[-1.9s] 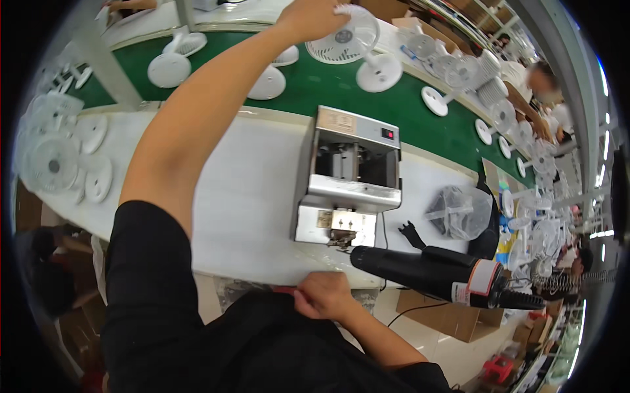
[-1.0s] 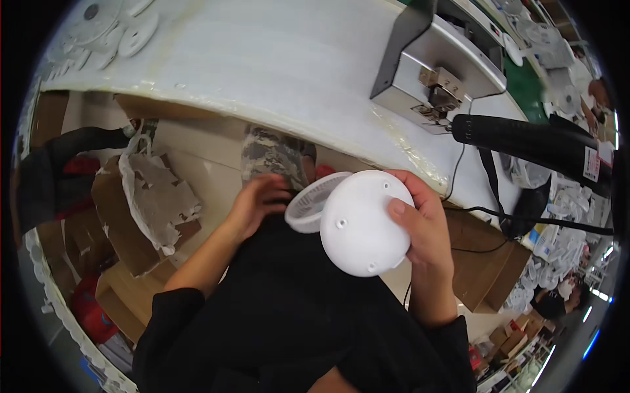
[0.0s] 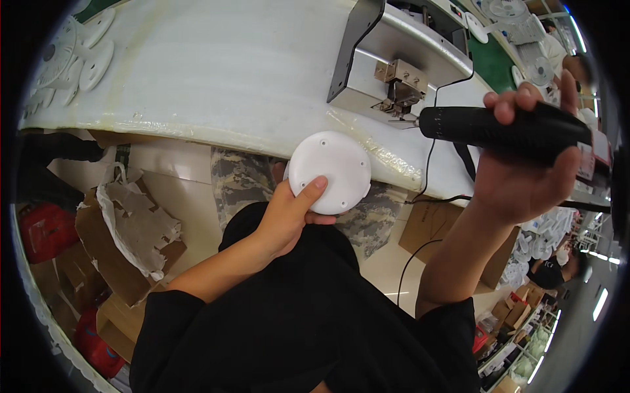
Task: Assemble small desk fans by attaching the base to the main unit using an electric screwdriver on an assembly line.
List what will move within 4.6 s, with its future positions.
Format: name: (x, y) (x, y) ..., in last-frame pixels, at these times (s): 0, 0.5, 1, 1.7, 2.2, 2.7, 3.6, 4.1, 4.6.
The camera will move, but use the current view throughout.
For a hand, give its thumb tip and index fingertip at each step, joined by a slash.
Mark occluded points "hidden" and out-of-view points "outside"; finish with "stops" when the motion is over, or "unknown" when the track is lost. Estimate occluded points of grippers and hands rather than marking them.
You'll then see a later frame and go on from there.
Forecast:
white desk fan: (330, 173) (352, 175) (355, 178) (365, 178) (377, 183) (364, 180) (350, 167) (344, 151) (337, 144)
black electric screwdriver: (512, 133) (521, 145) (510, 124) (493, 148) (495, 160) (539, 160) (474, 89) (422, 38) (400, 23)
left hand: (325, 181)/(329, 174) (348, 182)/(344, 176) (351, 183)/(347, 180) (362, 184)/(362, 186) (369, 189)/(375, 191) (360, 193)/(355, 185) (330, 168)/(335, 170) (326, 153)/(330, 161) (326, 158)/(328, 159)
right hand: (578, 185)/(560, 79) (590, 189)/(573, 106) (587, 156)/(555, 68) (567, 196)/(534, 105) (562, 246)/(536, 149) unknown

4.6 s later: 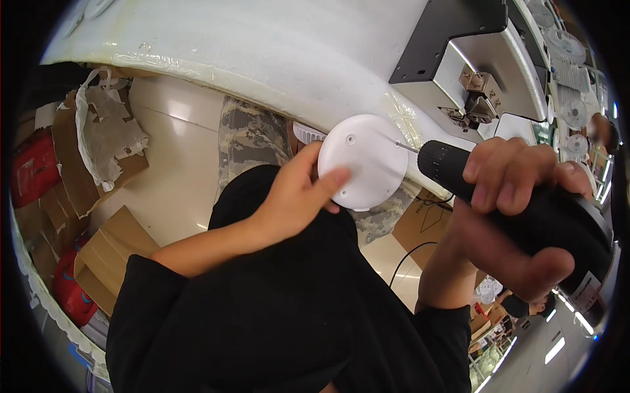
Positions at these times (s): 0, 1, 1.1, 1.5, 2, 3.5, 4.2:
white desk fan: (362, 162) (377, 193) (379, 194) (385, 198) (389, 200) (396, 187) (410, 192)
black electric screwdriver: (522, 206) (518, 269) (516, 261) (514, 254) (512, 257) (513, 245) (509, 236)
left hand: (348, 178)/(348, 172) (358, 190)/(353, 189) (360, 190)/(355, 192) (367, 196)/(361, 197) (371, 232)/(354, 206) (380, 206)/(370, 183) (395, 213)/(387, 195)
right hand: (543, 303)/(570, 150) (540, 327)/(574, 260) (540, 320)/(569, 255) (545, 303)/(561, 231) (534, 313)/(538, 246) (546, 316)/(569, 241) (554, 306)/(548, 215)

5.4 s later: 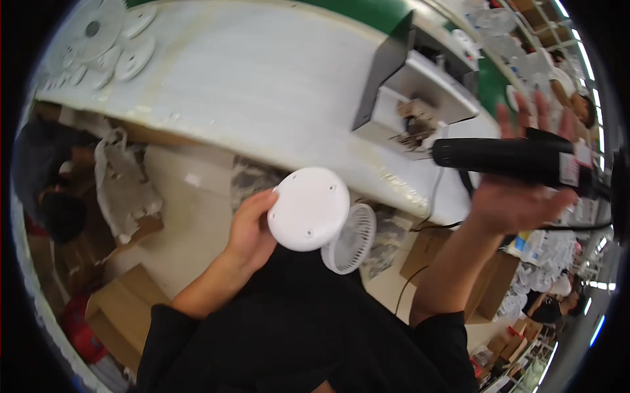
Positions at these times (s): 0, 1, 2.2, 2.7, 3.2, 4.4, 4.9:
white desk fan: (321, 216) (326, 232) (297, 223) (307, 211) (308, 213) (296, 202) (323, 208)
left hand: (272, 193)/(288, 188) (281, 222)/(305, 229) (283, 194)/(281, 210) (306, 218)/(298, 219) (307, 200)/(298, 205) (290, 178)/(288, 188) (326, 200)/(320, 200)
right hand: (580, 198)/(560, 107) (320, 253)/(332, 240) (291, 240)/(305, 236) (291, 246)/(305, 243) (290, 229)/(300, 232) (289, 214)/(304, 216) (304, 225)/(319, 228)

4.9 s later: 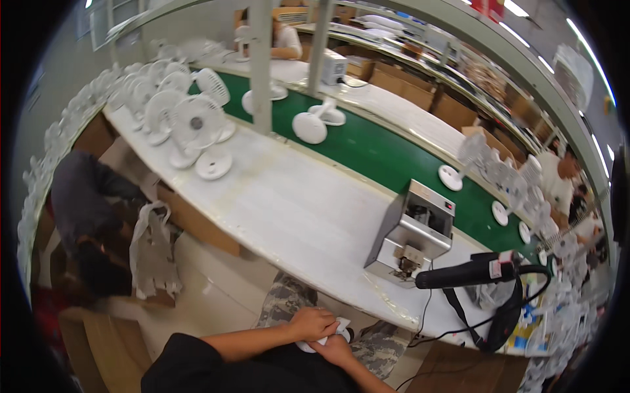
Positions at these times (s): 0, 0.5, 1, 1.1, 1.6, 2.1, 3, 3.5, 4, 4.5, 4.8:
white desk fan: (330, 331) (341, 323) (344, 330) (342, 332) (346, 328) (295, 327) (311, 195) (348, 154) (338, 127) stops
white desk fan: (465, 163) (465, 163) (465, 163) (465, 163) (465, 163) (465, 163) (465, 163) (465, 163) (465, 163) (450, 155) (417, 130)
left hand: (333, 323)/(327, 323) (334, 298)/(332, 307) (354, 317)/(344, 318) (352, 312)/(341, 316) (356, 320)/(343, 322) (297, 289)/(287, 305) (244, 162)/(259, 185) (314, 126)/(321, 138) (405, 159)/(408, 154) (444, 194)/(448, 181) (427, 172)/(431, 154)
right hand: (309, 343)/(322, 349) (331, 338)/(340, 341) (329, 338)/(335, 340) (332, 336)/(336, 339) (327, 339)/(333, 341) (356, 343)/(352, 351) (391, 325)/(393, 327) (360, 322)/(365, 322) (342, 331)/(348, 331) (324, 338)/(332, 336) (332, 331)/(339, 328)

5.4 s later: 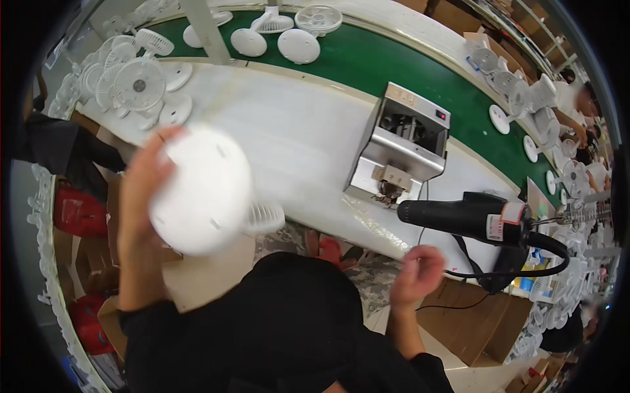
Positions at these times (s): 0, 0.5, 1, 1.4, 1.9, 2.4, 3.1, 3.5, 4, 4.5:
white desk fan: (212, 194) (318, 257) (322, 261) (321, 263) (327, 262) (336, 262) (305, 262) (258, 251) (229, 232) (200, 183)
black electric screwdriver: (465, 218) (513, 239) (507, 230) (484, 219) (447, 268) (466, 265) (491, 210) (495, 209) (496, 209) (520, 226)
left hand: (173, 167)/(181, 132) (312, 254)/(314, 226) (318, 254)/(323, 229) (317, 258)/(321, 233) (325, 257)/(329, 231) (333, 257)/(338, 231) (303, 250)/(311, 225) (208, 225)/(233, 223) (188, 221)/(215, 192) (130, 175)/(168, 127)
right hand: (406, 262)/(417, 248) (521, 258)/(537, 182) (551, 217)/(564, 154) (520, 218)/(527, 173) (482, 294)/(484, 207) (517, 291)/(510, 205) (535, 203)/(517, 142) (564, 215)/(525, 142) (554, 222)/(535, 167) (515, 254)/(513, 217)

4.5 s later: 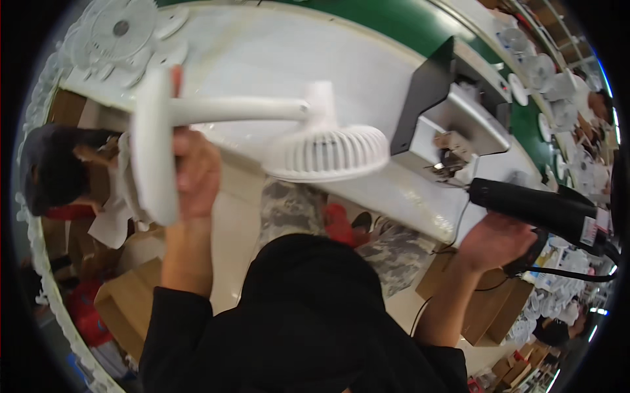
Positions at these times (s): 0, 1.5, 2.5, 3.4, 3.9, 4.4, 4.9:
black electric screwdriver: (539, 209) (539, 209) (529, 177) (435, 129) (436, 122) (433, 114) (454, 82)
left hand: (132, 133)/(183, 71) outside (484, 211)/(463, 200) (454, 142)/(445, 124) (451, 133)/(438, 117) (444, 114)/(434, 94) (482, 150)/(475, 110)
right hand: (534, 234)/(534, 199) (440, 206)/(437, 205) (442, 188)/(442, 187) (424, 168)/(425, 174) (432, 171)/(423, 173) (435, 177)/(426, 179) (522, 125)/(511, 119)

